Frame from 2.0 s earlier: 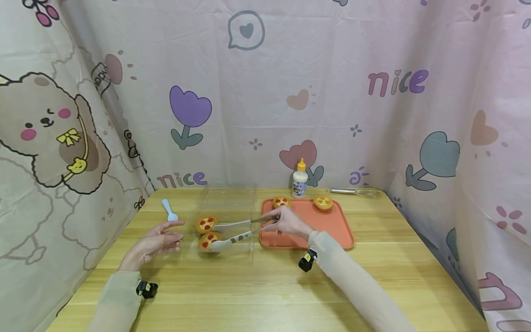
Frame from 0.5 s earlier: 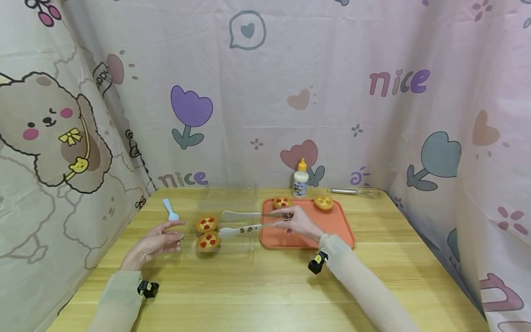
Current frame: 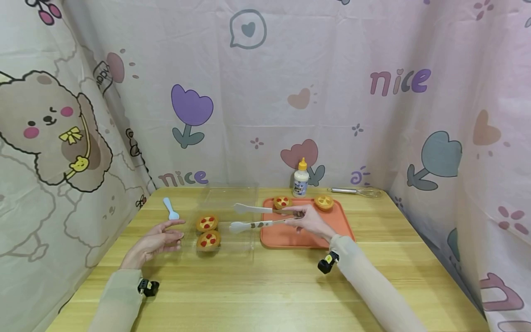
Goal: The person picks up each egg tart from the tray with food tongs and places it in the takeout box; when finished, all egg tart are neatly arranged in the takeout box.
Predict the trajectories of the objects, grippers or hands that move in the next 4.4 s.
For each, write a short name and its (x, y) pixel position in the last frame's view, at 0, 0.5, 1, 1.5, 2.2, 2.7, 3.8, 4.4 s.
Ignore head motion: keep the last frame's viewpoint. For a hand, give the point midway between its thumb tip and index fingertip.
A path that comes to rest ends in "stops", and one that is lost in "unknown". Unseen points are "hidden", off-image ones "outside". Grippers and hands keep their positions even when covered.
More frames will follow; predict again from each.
white-tipped metal food tongs: (265, 218) (280, 215) (302, 211) (318, 208) (335, 204) (346, 203) stops
right hand: (279, 218) (293, 216) (316, 214) (332, 213) (349, 210) (359, 209) (360, 214) (359, 214)

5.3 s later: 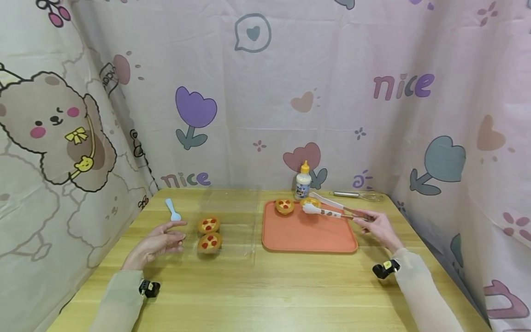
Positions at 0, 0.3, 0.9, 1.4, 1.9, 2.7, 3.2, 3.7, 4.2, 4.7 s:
white-tipped metal food tongs: (336, 210) (329, 211) (321, 212) (311, 213) (298, 214) (287, 212) (281, 213) (267, 215) (261, 219) (258, 219)
egg tart with yellow topping: (310, 204) (303, 205) (295, 207) (283, 209) (270, 211) (258, 210) (252, 212) (238, 215) (235, 219) (232, 221)
right hand: (351, 217) (344, 217) (335, 218) (325, 218) (311, 217) (300, 216) (293, 217) (278, 217) (271, 220) (267, 219)

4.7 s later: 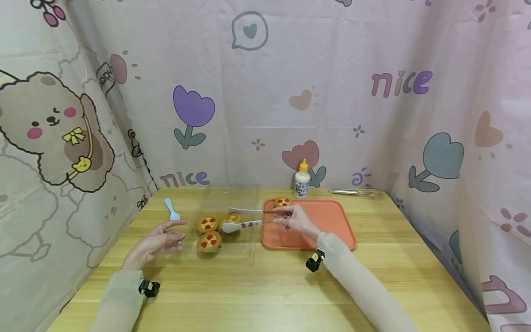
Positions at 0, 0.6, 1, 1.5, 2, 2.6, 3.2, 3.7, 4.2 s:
white-tipped metal food tongs: (257, 218) (254, 217) (256, 217) (256, 216) (258, 216) (267, 212) (283, 207) (297, 204) (303, 202)
right hand: (266, 218) (262, 217) (264, 215) (264, 215) (266, 214) (277, 212) (292, 209) (308, 207) (315, 206)

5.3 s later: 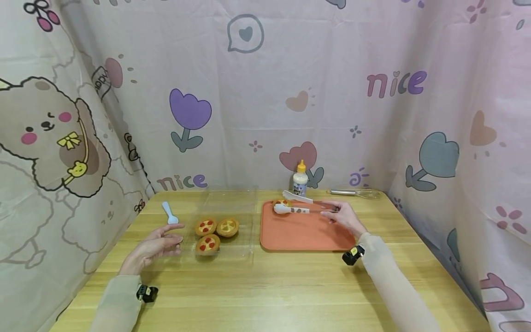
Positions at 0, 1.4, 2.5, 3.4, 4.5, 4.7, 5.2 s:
white-tipped metal food tongs: (306, 206) (307, 209) (300, 210) (284, 216) (265, 225) (264, 227) (261, 229)
egg tart with red topping: (282, 205) (282, 205) (274, 208) (255, 216) (237, 230) (235, 234) (232, 239)
right hand: (318, 209) (316, 213) (313, 213) (296, 217) (277, 223) (275, 225) (272, 226)

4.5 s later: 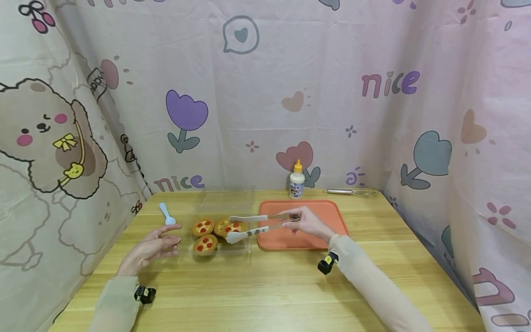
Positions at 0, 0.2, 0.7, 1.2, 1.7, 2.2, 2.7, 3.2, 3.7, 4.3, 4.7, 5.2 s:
white-tipped metal food tongs: (262, 224) (261, 226) (259, 229) (260, 228) (261, 227) (264, 221) (275, 216) (297, 210) (321, 205) (345, 206) (353, 207) (361, 211)
egg tart with red topping: (235, 230) (232, 234) (230, 239) (233, 240) stops
right hand: (274, 223) (272, 225) (269, 225) (271, 223) (272, 223) (275, 220) (287, 217) (308, 215) (333, 214) (355, 216) (363, 218) (373, 222)

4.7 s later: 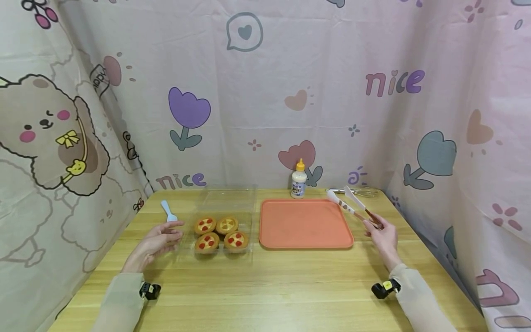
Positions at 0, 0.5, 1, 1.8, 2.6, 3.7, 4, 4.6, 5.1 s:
white-tipped metal food tongs: (356, 207) (364, 211) (365, 211) (368, 215) (365, 218) stops
left hand: (175, 230) (175, 230) (174, 230) (175, 230) (175, 230) (175, 225) (177, 223) (182, 217) (183, 212)
right hand: (366, 218) (375, 222) (374, 224) (375, 235) (369, 237) (344, 223) (316, 222) (283, 222) (258, 216)

